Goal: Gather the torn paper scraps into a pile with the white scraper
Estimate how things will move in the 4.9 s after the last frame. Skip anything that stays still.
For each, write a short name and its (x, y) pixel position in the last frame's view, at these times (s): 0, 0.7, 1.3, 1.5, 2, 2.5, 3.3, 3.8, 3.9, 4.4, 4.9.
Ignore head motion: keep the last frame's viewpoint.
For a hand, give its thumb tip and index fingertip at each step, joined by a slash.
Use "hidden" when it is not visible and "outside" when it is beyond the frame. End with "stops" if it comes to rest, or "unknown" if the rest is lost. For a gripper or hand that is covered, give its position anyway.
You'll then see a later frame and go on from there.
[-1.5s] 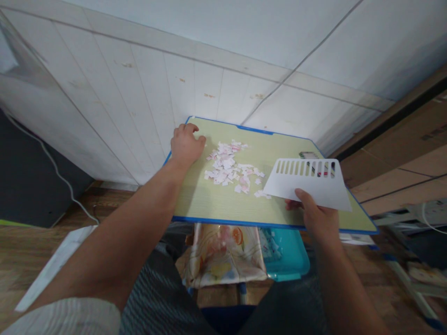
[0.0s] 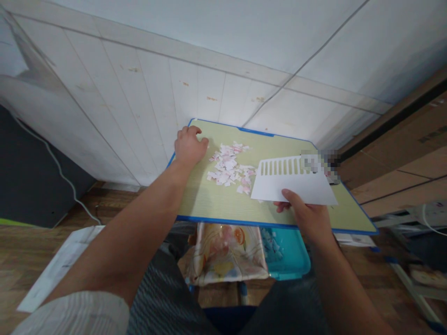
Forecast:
white slotted plastic scraper: (292, 181) (288, 184) (294, 175) (295, 180) (254, 153) (263, 147) (287, 177) (290, 181) (286, 179) (293, 190) (291, 200)
pile of torn paper scraps: (231, 168) (231, 168) (231, 168) (231, 168) (224, 170) (244, 173) (248, 179) stops
left hand: (203, 140)/(202, 134) (203, 141)/(203, 133) (202, 140)/(202, 133) (202, 140)/(202, 134) (195, 137)/(194, 129) (194, 137)/(193, 129) (194, 138)/(194, 131) (193, 158)/(191, 149) (193, 162)/(188, 152) (196, 163)/(185, 154) (196, 163)/(186, 155)
right hand: (284, 189)/(283, 202) (277, 192)/(275, 205) (280, 186)/(278, 199) (280, 189)/(277, 201) (246, 165)/(248, 171) (258, 154)/(260, 153) (274, 188)/(275, 196) (279, 191)/(278, 191) (274, 192)/(274, 190) (283, 195)/(284, 196) (284, 207)/(284, 213)

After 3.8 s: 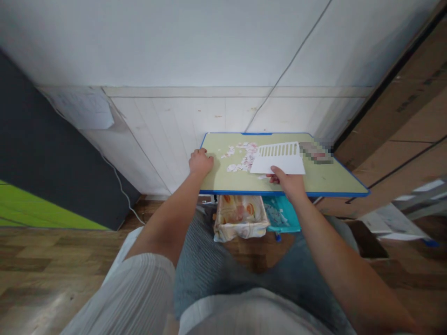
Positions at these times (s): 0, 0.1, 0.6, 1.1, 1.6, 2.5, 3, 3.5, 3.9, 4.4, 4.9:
white slotted plastic scraper: (278, 159) (274, 158) (281, 165) (279, 171) (277, 168) (268, 169) (246, 164) (243, 165) (259, 168) (265, 166) (246, 160)
right hand: (270, 167)/(272, 169) (267, 168)/(269, 169) (274, 170)/(276, 172) (274, 177)/(276, 182) (270, 175)/(273, 179) (265, 176)/(268, 173) (241, 172)/(242, 170) (241, 172)/(242, 170) (255, 176)/(258, 175) (260, 174)/(262, 175) (241, 170)/(243, 167)

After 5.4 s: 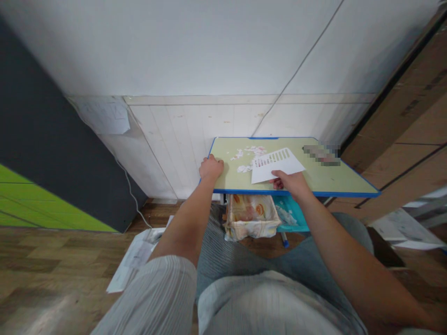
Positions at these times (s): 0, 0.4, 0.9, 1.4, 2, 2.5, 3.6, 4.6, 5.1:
white slotted plastic scraper: (275, 166) (311, 160) (293, 164) (307, 184) (326, 183) (324, 183) (274, 144) (259, 141) (257, 142)
left hand: (219, 161)/(213, 159) (219, 161)/(213, 159) (219, 161)/(213, 159) (219, 161)/(213, 159) (219, 161)/(213, 159) (219, 161)/(213, 159) (221, 144)/(220, 143) stops
right hand: (270, 172)/(273, 172) (302, 168)/(306, 165) (295, 167)/(293, 167) (305, 185)/(302, 184) (319, 181)/(317, 184) (318, 184)/(314, 184) (271, 149)/(275, 155) (255, 151)/(261, 158) (251, 155)/(255, 161)

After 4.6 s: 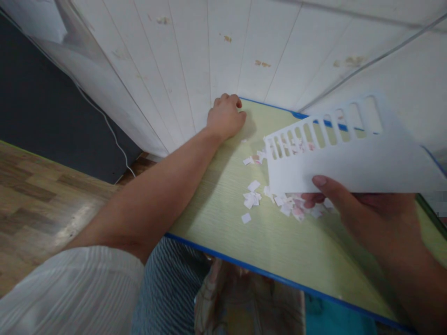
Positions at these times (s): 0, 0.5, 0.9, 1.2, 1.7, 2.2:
white slotted plastic scraper: (339, 154) (335, 157) (330, 156) (330, 161) (317, 183) (327, 183)
pile of torn paper scraps: (279, 195) (279, 195) (277, 195) (273, 197) (292, 166) (296, 167)
right hand: (315, 176)/(319, 198) (299, 183)/(302, 201) (298, 182)/(302, 198) (300, 188)/(303, 213) (292, 208)/(305, 230) (306, 215)/(323, 235)

